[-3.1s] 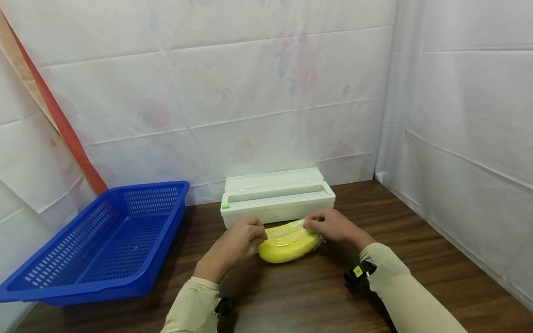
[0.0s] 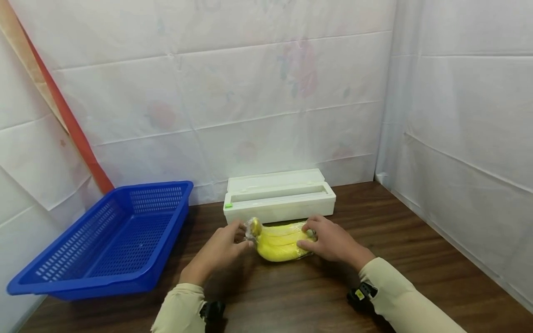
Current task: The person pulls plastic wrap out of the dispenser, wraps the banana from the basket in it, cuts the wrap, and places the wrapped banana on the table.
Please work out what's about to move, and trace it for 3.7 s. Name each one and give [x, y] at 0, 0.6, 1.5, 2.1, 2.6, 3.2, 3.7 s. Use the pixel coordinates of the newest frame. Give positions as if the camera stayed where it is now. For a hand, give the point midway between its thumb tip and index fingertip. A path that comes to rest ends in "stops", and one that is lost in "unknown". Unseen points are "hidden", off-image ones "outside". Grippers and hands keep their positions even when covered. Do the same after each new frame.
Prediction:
left hand: [245, 239] [243, 239] [240, 238] [243, 239] [236, 229] [231, 230] unknown

